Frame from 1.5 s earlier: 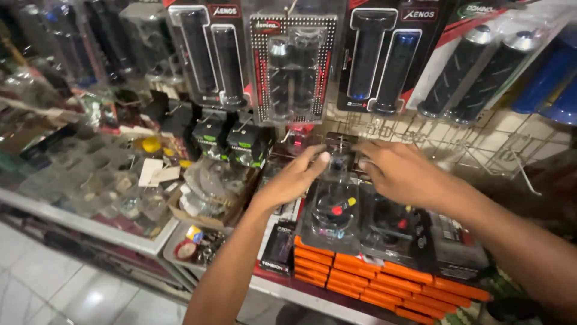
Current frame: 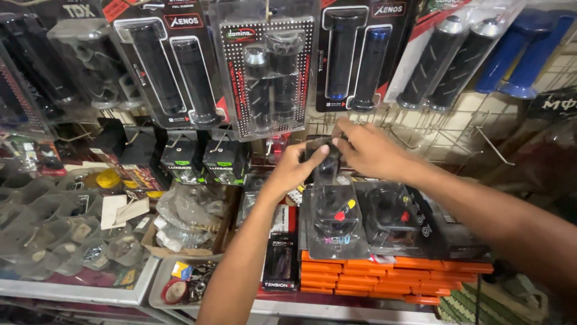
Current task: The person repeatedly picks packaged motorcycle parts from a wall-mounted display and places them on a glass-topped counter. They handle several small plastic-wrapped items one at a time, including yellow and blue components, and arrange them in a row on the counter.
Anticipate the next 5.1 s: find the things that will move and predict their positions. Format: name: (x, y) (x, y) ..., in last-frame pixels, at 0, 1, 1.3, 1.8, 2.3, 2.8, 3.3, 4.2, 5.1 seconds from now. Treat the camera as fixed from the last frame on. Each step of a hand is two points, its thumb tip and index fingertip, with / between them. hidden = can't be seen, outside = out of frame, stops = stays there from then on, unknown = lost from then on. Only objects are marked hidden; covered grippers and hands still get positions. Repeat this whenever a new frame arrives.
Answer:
small dark blister pack with blue part: (325, 162) (344, 239) outside outside hidden hidden hidden hidden hidden
left hand: (327, 150)/(326, 155) (359, 273)/(339, 239) outside outside unknown
right hand: (335, 141)/(338, 134) (388, 285)/(385, 213) outside/(327, 298) outside unknown

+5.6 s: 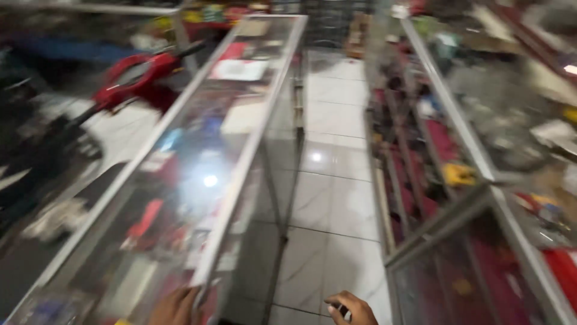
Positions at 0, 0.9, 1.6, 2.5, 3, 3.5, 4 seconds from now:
left hand: (202, 291)/(201, 273) outside outside outside outside outside outside
right hand: (332, 306)/(328, 299) outside outside outside outside outside outside

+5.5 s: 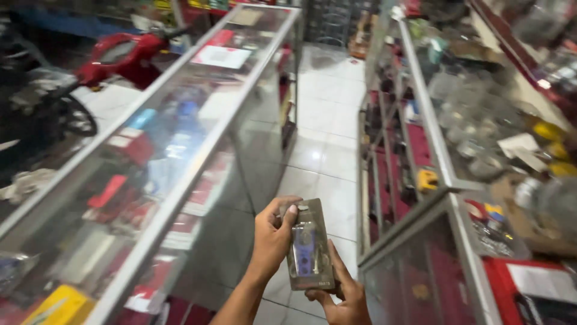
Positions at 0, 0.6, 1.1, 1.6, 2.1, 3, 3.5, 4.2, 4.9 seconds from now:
dusty grey blister pack with blue part: (307, 245) (55, 284) outside outside outside outside outside hidden hidden
left hand: (295, 210)/(300, 203) (107, 284)/(93, 263) (38, 287)/(10, 277) outside outside outside (35, 286)/(27, 260) (252, 241)/(259, 233) (502, 283)/(516, 284)
right hand: (312, 294)/(330, 243) (139, 303)/(143, 262) (58, 273)/(66, 243) outside outside outside (115, 249)/(114, 237) (336, 283)/(337, 271) outside

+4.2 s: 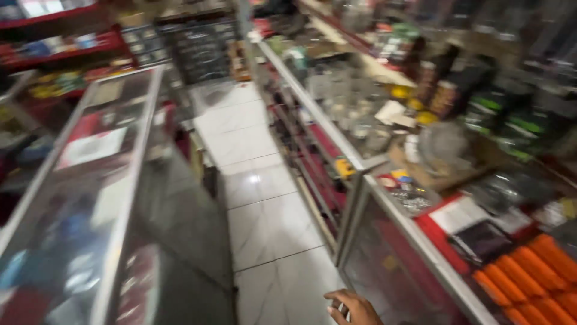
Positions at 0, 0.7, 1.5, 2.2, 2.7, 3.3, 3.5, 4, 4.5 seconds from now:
red blister pack with red part: hidden outside outside outside outside (576, 158) (572, 152) (495, 163) (411, 215)
left hand: (230, 322)/(233, 309) (452, 232)/(461, 226) outside outside outside outside outside (499, 146)/(492, 141) (402, 193)/(393, 180)
right hand: (331, 310)/(326, 297) outside/(476, 308) outside outside outside outside outside (486, 220)/(538, 176) (412, 242)/(434, 211)

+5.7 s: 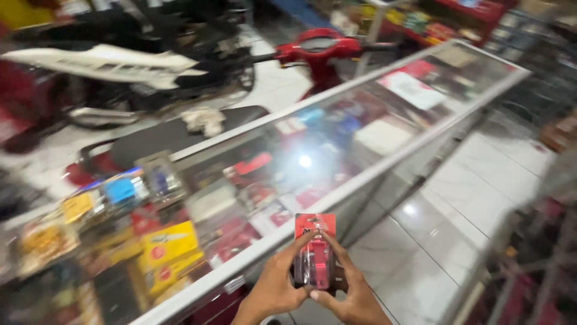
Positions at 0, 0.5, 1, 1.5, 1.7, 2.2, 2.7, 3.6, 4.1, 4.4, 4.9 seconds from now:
red blister pack with red part: (316, 254) (256, 217) (234, 192) (203, 169) (198, 166) (196, 165) stops
left hand: (314, 289)/(313, 230) (232, 256)/(220, 229) (237, 222)/(228, 202) (181, 191)/(173, 169) (184, 197)/(175, 174) (185, 201)/(175, 176) (226, 230)/(226, 210) (321, 291)/(326, 284) outside outside unknown
right hand: (314, 296)/(325, 233) (261, 246)/(252, 195) (248, 210)/(231, 173) (211, 186)/(201, 150) (206, 183)/(197, 147) (204, 184)/(200, 142) (255, 219)/(254, 200) outside outside outside unknown

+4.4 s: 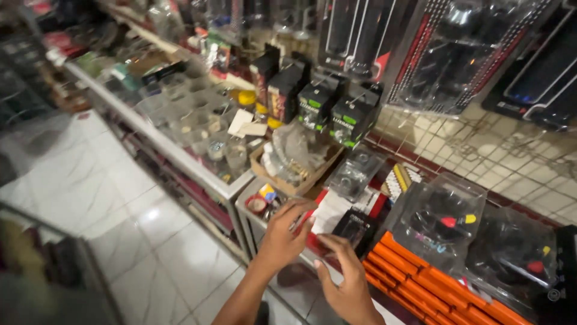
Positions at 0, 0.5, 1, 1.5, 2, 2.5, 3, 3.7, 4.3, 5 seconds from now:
black and green Luximos box: (352, 118) (352, 118) (347, 118) (341, 118) (326, 144) (309, 208) (270, 308) outside outside hidden
left hand: (312, 220)/(314, 206) (328, 128)/(326, 94) (333, 101)/(337, 96) (332, 104)/(326, 81) (313, 134)/(323, 104) (300, 230)/(302, 200) outside/(256, 294) outside unknown
right hand: (318, 262)/(320, 237) (327, 159)/(353, 133) (337, 144)/(362, 124) (327, 146)/(353, 124) (318, 161)/(348, 144) (309, 229)/(333, 203) outside/(289, 279) outside outside unknown

